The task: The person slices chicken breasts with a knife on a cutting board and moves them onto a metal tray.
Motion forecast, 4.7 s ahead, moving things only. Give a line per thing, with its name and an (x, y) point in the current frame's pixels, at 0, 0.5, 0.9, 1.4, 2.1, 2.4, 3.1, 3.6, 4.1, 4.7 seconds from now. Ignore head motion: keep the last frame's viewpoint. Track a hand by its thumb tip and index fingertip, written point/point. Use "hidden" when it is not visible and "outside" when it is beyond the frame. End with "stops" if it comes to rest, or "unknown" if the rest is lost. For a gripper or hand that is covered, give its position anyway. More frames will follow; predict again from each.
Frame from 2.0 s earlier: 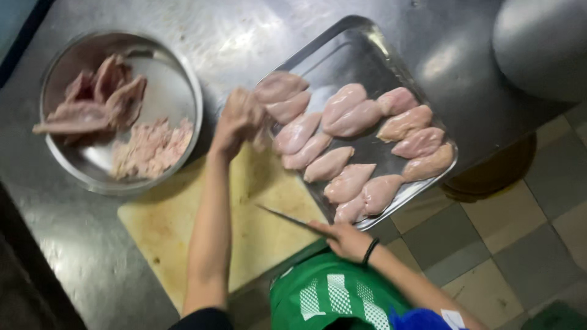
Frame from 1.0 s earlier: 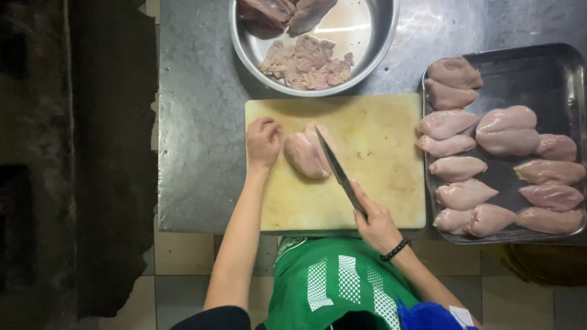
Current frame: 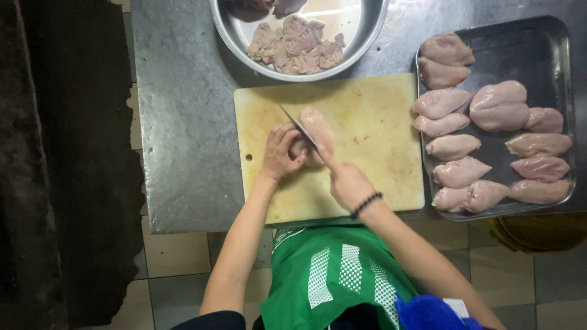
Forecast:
kitchen knife: (307, 137) (310, 142) (322, 160) (358, 199) (331, 173) (333, 167) (332, 171) (324, 163) (315, 152) (306, 145)
left hand: (304, 151)/(299, 134) (305, 151)/(297, 135) (303, 152)/(297, 136) (300, 157)/(299, 136) (299, 164)/(292, 142) (304, 141)/(292, 125) (291, 132)/(290, 119) (290, 130)/(281, 122) (299, 139)/(289, 129) (297, 144)/(288, 134)
right hand: (334, 173)/(321, 145) (336, 180)/(323, 153) (347, 195)/(336, 169) (395, 243)/(380, 214) (362, 217)/(350, 188) (360, 213)/(350, 184) (361, 218)/(352, 189) (348, 207)/(340, 176) (341, 196)/(332, 167) (330, 189)/(320, 156)

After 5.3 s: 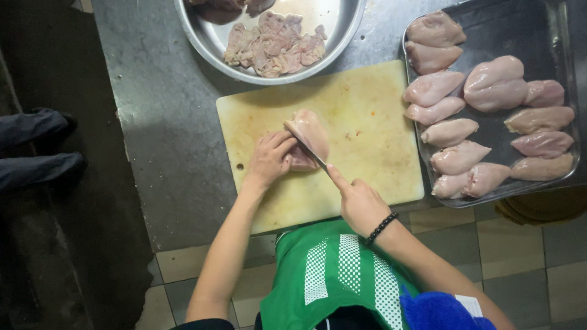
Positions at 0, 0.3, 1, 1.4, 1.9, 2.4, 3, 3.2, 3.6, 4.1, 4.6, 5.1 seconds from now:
kitchen knife: (315, 157) (321, 165) (316, 160) (308, 152) (319, 160) (315, 155) (320, 161) (319, 159) (342, 185) (325, 169) (305, 154) (322, 170)
left hand: (288, 155)/(293, 138) (286, 161)/(291, 145) (287, 163)/(291, 145) (286, 161)/(291, 144) (286, 164)/(289, 147) (290, 169)/(291, 150) (288, 174)/(290, 159) (290, 173)/(292, 161) (284, 179)/(290, 167) (277, 167)/(287, 151) (275, 167)/(285, 155) (266, 177)/(272, 167)
right hand: (349, 195)/(330, 166) (355, 203)/(340, 174) (353, 202)/(338, 173) (338, 181)/(325, 157) (356, 190)/(337, 165) (360, 180)/(337, 158) (354, 187)/(341, 164) (350, 184)/(338, 162) (376, 205)/(361, 187) (355, 196)/(343, 172) (331, 179)/(324, 161) (357, 202)/(343, 177)

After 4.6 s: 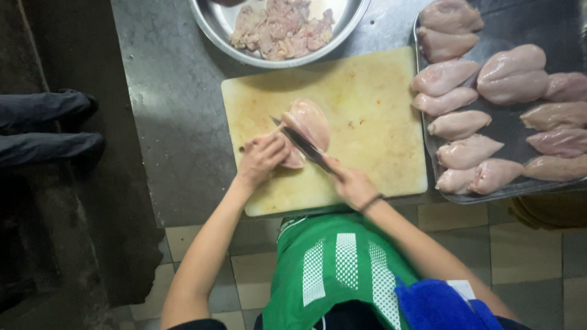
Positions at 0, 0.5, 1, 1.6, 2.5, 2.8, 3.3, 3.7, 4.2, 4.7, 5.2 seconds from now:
kitchen knife: (307, 148) (324, 165) (347, 160) (392, 180) (361, 151) (350, 152) (346, 149) (334, 151) (332, 164) (328, 151) (326, 147)
bone-in chicken breast piece: (306, 126) (315, 135) (315, 135) (315, 135) (311, 136) (318, 137) (323, 136) stops
boneless chicken fillet: (279, 152) (269, 158) (294, 117) (492, 62) (467, 46) stops
left hand: (278, 160)/(287, 149) (268, 169)/(274, 160) (284, 127)/(285, 105) (437, 54)/(455, 11) (306, 156)/(298, 147) (317, 140)/(313, 125) (322, 155)/(317, 140) (323, 156)/(318, 136) stops
right hand: (333, 176)/(326, 157) (357, 199)/(344, 173) (371, 195)/(366, 169) (402, 217)/(408, 192) (375, 195)/(378, 163) (367, 200)/(370, 163) (369, 205)/(360, 168) (363, 208)/(354, 169) (350, 215)/(343, 175) (345, 202)/(336, 165) (346, 198)/(337, 163)

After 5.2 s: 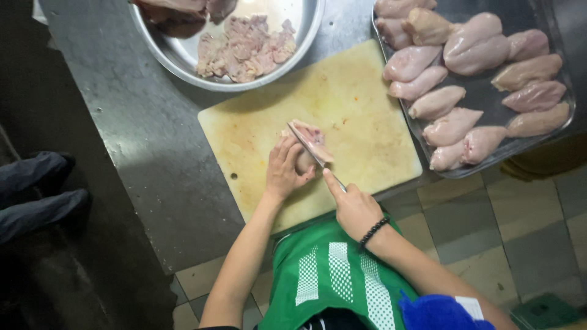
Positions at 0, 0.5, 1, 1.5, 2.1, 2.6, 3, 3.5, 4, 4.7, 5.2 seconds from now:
kitchen knife: (315, 155) (324, 167) (333, 178) (342, 192) (346, 186) (330, 176) (334, 188) (328, 171) (324, 170) (326, 165) (337, 173)
bone-in chicken breast piece: (310, 146) (308, 144) (305, 143) (304, 141) stops
left hand: (313, 166)/(302, 144) (311, 164)/(299, 142) (307, 165)/(303, 145) (307, 167)/(305, 150) (297, 170)/(302, 160) (295, 172)/(302, 157) (292, 175)/(299, 160) (292, 175)/(298, 159) (289, 175)/(295, 160) (288, 175)/(296, 156) (286, 180)/(291, 163)
right hand: (346, 201)/(329, 168) (362, 220)/(344, 190) (373, 223)/(358, 195) (390, 242)/(368, 210) (380, 239)/(367, 209) (366, 228)/(353, 200) (380, 240)/(363, 212) (363, 211)/(351, 184) (355, 206)/(345, 179) (361, 188)/(349, 165) (376, 205)/(364, 183)

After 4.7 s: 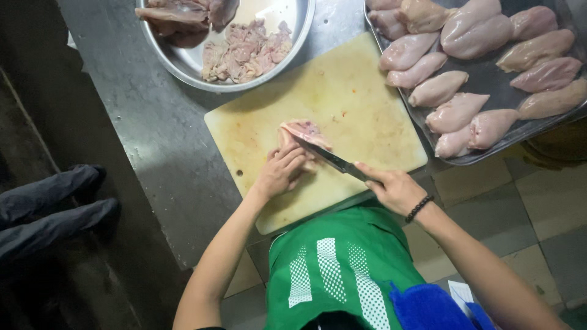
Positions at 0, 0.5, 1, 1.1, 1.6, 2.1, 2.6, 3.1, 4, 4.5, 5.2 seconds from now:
kitchen knife: (334, 160) (346, 167) (320, 146) (319, 146) (324, 149) (337, 156) (327, 156) (341, 165) (332, 149) (308, 141) (331, 159)
bone-in chicken breast piece: (305, 137) (308, 138) (306, 137) (307, 136) (312, 134) (318, 133) (308, 135) (312, 134) (321, 132) (312, 130) (324, 131)
boneless chicken fillet: hidden hidden hidden hidden hidden hidden hidden hidden (302, 153) (288, 154) (283, 152)
left hand: (300, 173)/(305, 154) (297, 178)/(301, 161) (311, 170)/(312, 153) (313, 169)/(311, 154) (309, 174)/(314, 155) (305, 181)/(307, 163) (306, 181)/(313, 156) (304, 180)/(310, 160) (306, 162)/(314, 148) (297, 168)/(304, 154) (290, 162)/(285, 151)
right hand: (371, 181)/(356, 159) (388, 198)/(374, 176) (354, 185)/(340, 161) (352, 181)/(337, 158) (356, 179)/(344, 153) (371, 185)/(362, 162) (360, 179)/(349, 158) (374, 187)/(367, 168) (361, 176)/(353, 154) (338, 167)/(332, 146) (361, 184)/(350, 161)

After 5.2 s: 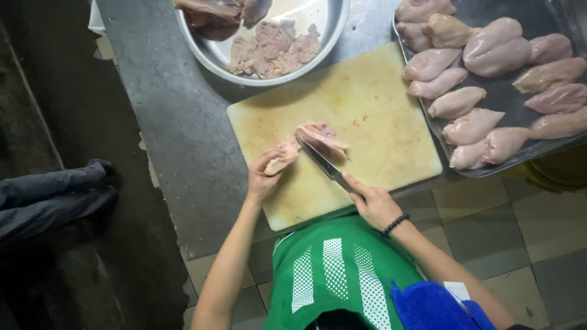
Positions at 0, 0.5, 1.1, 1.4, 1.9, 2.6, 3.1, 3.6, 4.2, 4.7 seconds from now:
kitchen knife: (327, 168) (321, 157) (346, 185) (369, 189) (400, 162) (387, 158) (391, 158) (408, 172) (393, 168) (363, 142)
bone-in chicken breast piece: (322, 139) (331, 132) (331, 132) (331, 132) (313, 137) outside outside stops
boneless chicken fillet: (281, 157) (273, 148) (327, 93) (418, 16) (451, 33) stops
whole double-lobed chicken breast: (496, 48) (496, 48) (496, 48) (496, 48) (496, 48) (496, 48) (496, 48) (493, 50) (332, 93) (315, 124)
left hand: (286, 167)/(282, 155) (263, 151)/(255, 141) (318, 83)/(323, 79) (398, 27)/(400, 17) (300, 153)/(313, 139) (239, 8)/outside (462, 45)/(474, 17) (498, 70)/(518, 41) (342, 91)/(337, 75) (314, 145)/(309, 137)
right hand: (353, 196)/(345, 172) (341, 187)/(338, 163) (371, 211)/(365, 186) (391, 212)/(383, 185) (425, 191)/(425, 159) (399, 197)/(406, 175) (407, 189)/(411, 166) (418, 196)/(420, 172) (411, 194)/(410, 172) (380, 175)/(379, 159)

